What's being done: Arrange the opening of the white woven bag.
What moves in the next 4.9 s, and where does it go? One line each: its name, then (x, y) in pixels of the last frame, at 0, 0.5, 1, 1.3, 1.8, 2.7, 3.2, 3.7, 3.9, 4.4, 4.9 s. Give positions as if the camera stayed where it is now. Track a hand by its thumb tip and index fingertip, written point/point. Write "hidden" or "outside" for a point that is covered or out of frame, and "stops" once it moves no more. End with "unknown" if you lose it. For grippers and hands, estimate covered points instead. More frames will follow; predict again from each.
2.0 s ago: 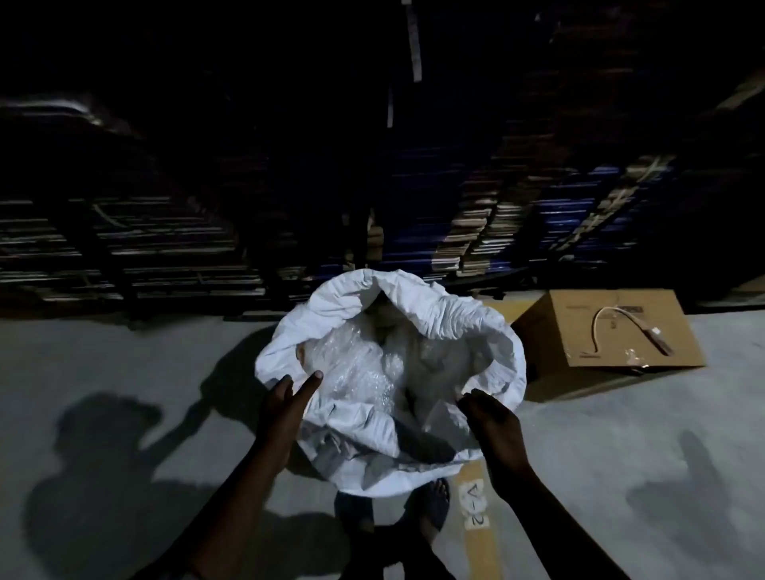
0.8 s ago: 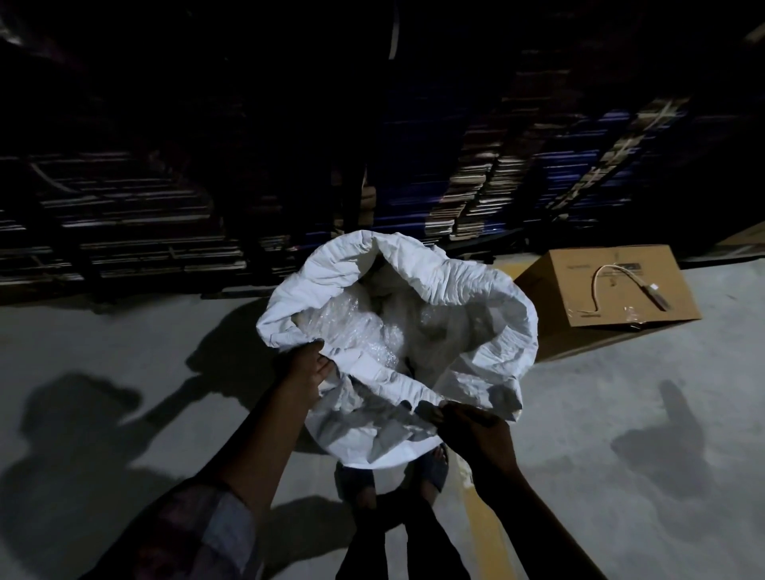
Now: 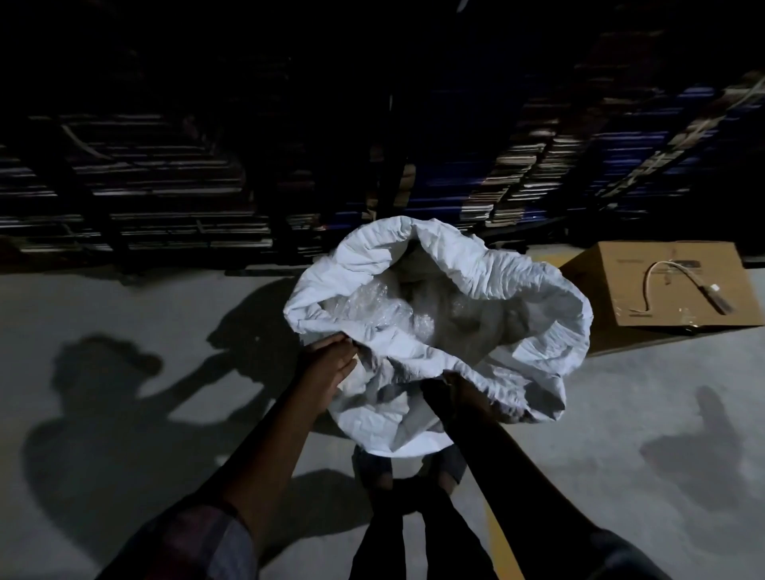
white woven bag with blue print: (430, 335) (423, 331) (440, 343) (448, 351) (446, 359) (452, 359) (451, 365) (448, 362) (449, 364) (453, 363) (444, 356)
left hand: (351, 347)/(354, 338) (359, 362)/(370, 376) (372, 361)/(376, 354) (385, 342)/(381, 337) (382, 352)/(379, 372) (434, 381)/(452, 384) (454, 377)/(452, 372) (434, 430)/(434, 428) (438, 416)/(454, 412) (417, 308)/(400, 340) (394, 337)/(396, 339)

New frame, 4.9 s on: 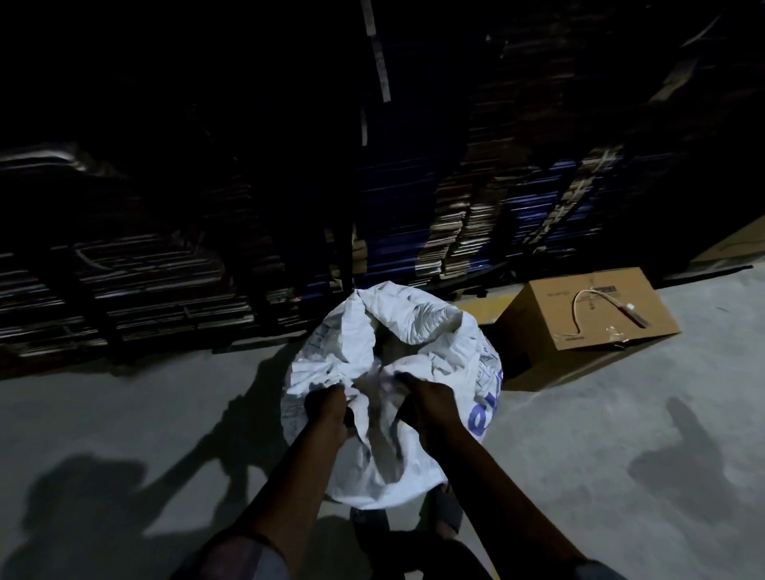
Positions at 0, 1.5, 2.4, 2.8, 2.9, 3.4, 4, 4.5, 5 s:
white woven bag with blue print: (390, 392) (386, 390) (384, 383) (385, 388) (383, 391) (386, 385) (393, 370) (398, 371) (400, 366)
left hand: (348, 383)/(352, 385) (324, 361)/(332, 363) (344, 341)/(364, 337) (374, 344)/(387, 342) (374, 338)/(382, 345) (395, 362)/(401, 360) (396, 405)/(391, 413) (382, 304)/(370, 326) (386, 300)/(391, 297)
right hand: (404, 381)/(406, 392) (418, 350)/(411, 363) (386, 369)/(396, 366) (383, 369)/(378, 369) (382, 372)/(374, 360) (405, 335)/(409, 366) (384, 366)/(405, 369) (378, 370)/(401, 373) (394, 394)/(391, 390)

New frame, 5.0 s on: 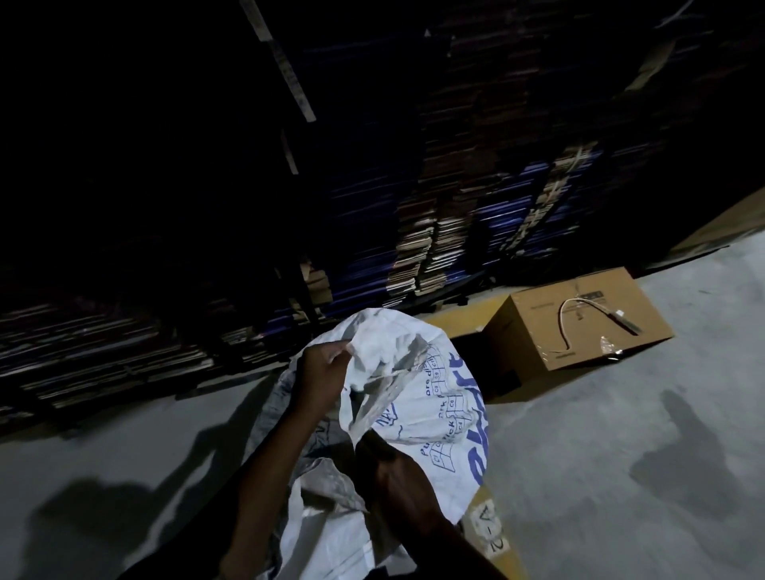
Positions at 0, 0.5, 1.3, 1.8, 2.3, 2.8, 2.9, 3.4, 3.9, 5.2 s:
white woven bag with blue print: (368, 438) (368, 440) (359, 442) (329, 518) (359, 557) (367, 567) outside (329, 551) (321, 517) (302, 500)
left hand: (345, 355)/(351, 350) (331, 385)/(339, 374) (282, 318)/(288, 309) (212, 527)/(221, 490) outside (261, 577)/(263, 551) outside/(274, 566) outside/(239, 566) (278, 569)/(258, 516) (312, 524)/(312, 465)
right hand: (363, 477)/(360, 467) (378, 363)/(399, 395) (476, 354)/(459, 353) (434, 469)/(445, 459) outside/(350, 533) outside/(294, 490) outside/(273, 484) (289, 536)/(296, 493) (291, 501)/(296, 487) (336, 481)/(308, 483)

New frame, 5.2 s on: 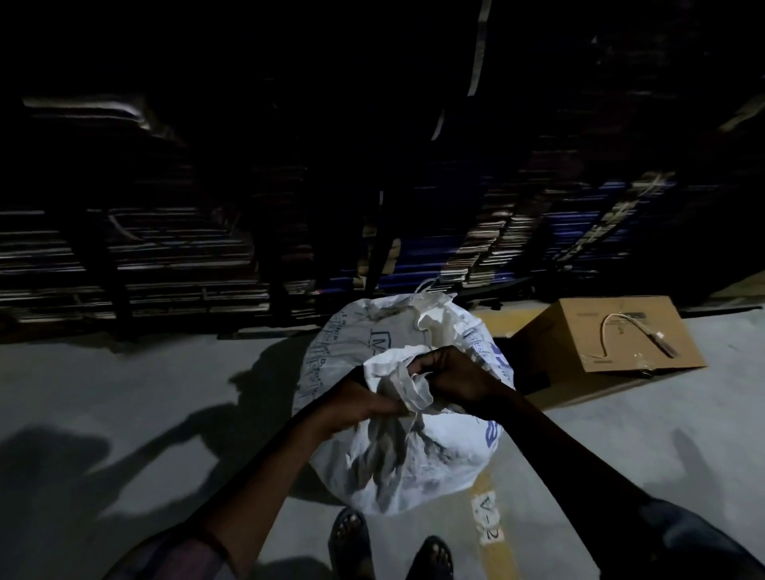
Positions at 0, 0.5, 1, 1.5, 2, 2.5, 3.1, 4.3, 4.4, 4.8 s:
white woven bag with blue print: (403, 398) (401, 390) (416, 386) (434, 395) (442, 406) (432, 412) (438, 405) (376, 377) (372, 380) (364, 382)
left hand: (414, 415)/(414, 373) (389, 376)/(382, 369) (377, 397)/(379, 386) (380, 394)/(367, 390) (386, 391)/(373, 373) (380, 418)/(360, 402) (394, 394)/(367, 380) (295, 327)/(285, 321) (292, 329)/(281, 322) (278, 342)/(278, 339)
right hand: (429, 392)/(409, 387) (414, 372)/(428, 370) (427, 392)/(416, 367) (455, 410)/(442, 394) (449, 396)/(449, 394) (441, 414)/(442, 403) (449, 378)/(436, 376) (367, 351)/(385, 364) (353, 356)/(378, 366) (348, 353)/(348, 344)

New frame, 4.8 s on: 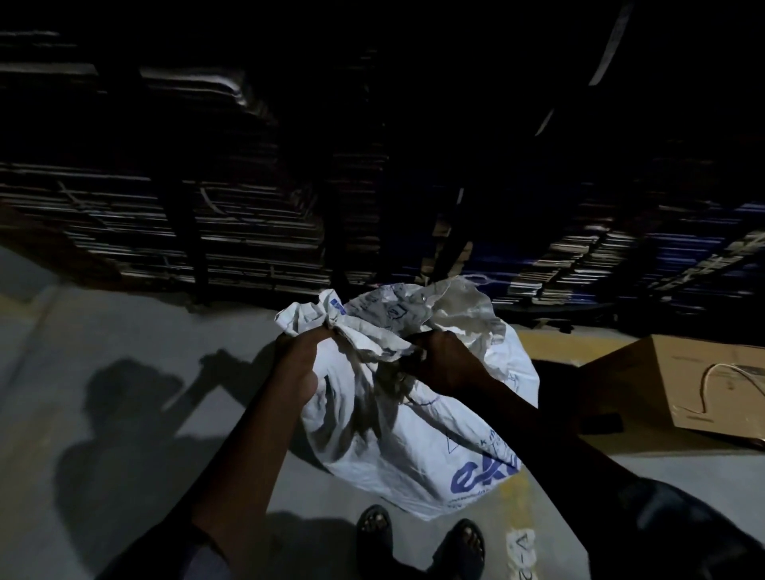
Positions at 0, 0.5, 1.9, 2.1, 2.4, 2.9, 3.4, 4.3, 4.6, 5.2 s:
white woven bag with blue print: (416, 392) (416, 389) (424, 384) (426, 384) (428, 383) (434, 382) (439, 382) (438, 387) (441, 385) (452, 383)
left hand: (334, 334)/(335, 331) (372, 346)/(369, 323) (397, 323)/(386, 306) (406, 323)/(404, 305) (441, 353)/(435, 330) (433, 317)/(415, 309) (441, 318)/(424, 309) (441, 328)/(422, 330) (449, 327)/(432, 324) (470, 339)/(453, 324)
right hand: (403, 357)/(404, 348) (405, 334)/(401, 342) (442, 336)/(449, 342) (433, 326)/(437, 333) (449, 325)/(460, 331) (454, 350)/(467, 345) (464, 339)/(475, 345) (478, 357)/(500, 355) (487, 340)/(476, 339) (465, 328)/(493, 329)

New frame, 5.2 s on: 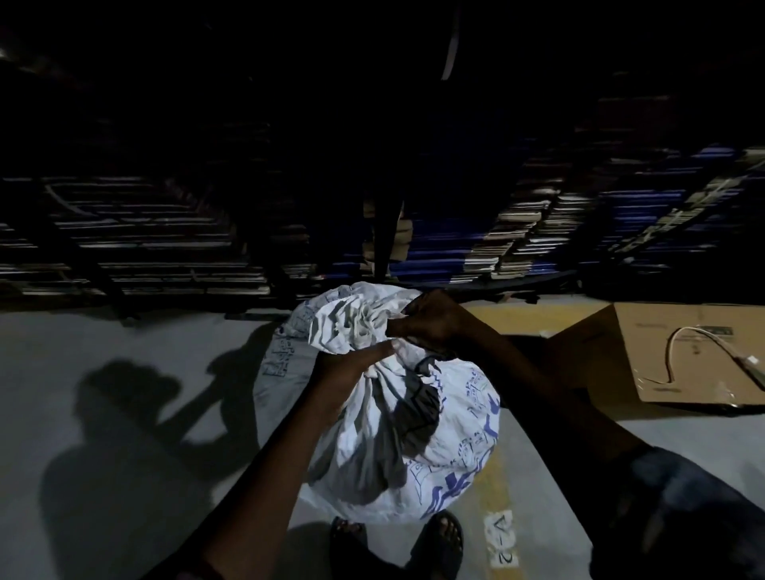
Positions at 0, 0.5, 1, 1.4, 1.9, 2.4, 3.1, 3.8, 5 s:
white woven bag with blue print: (377, 402) (376, 400) (377, 400) (376, 397) (404, 391) (492, 394) (481, 389) (465, 384) (484, 381)
left hand: (396, 345)/(379, 326) (386, 326)/(376, 326) (397, 350)/(377, 328) (401, 338)/(376, 318) (452, 328)/(435, 321) (514, 327)/(481, 313) (517, 394)/(491, 341) (486, 364)/(470, 354) (506, 348)/(485, 349)
right hand: (390, 332)/(420, 331) (416, 347)/(454, 362) (387, 321)/(411, 323) (390, 307)/(406, 321) (410, 400)/(458, 320) (471, 358)/(481, 342) (489, 344)/(514, 349) (495, 355)/(506, 361) (485, 374)/(489, 372)

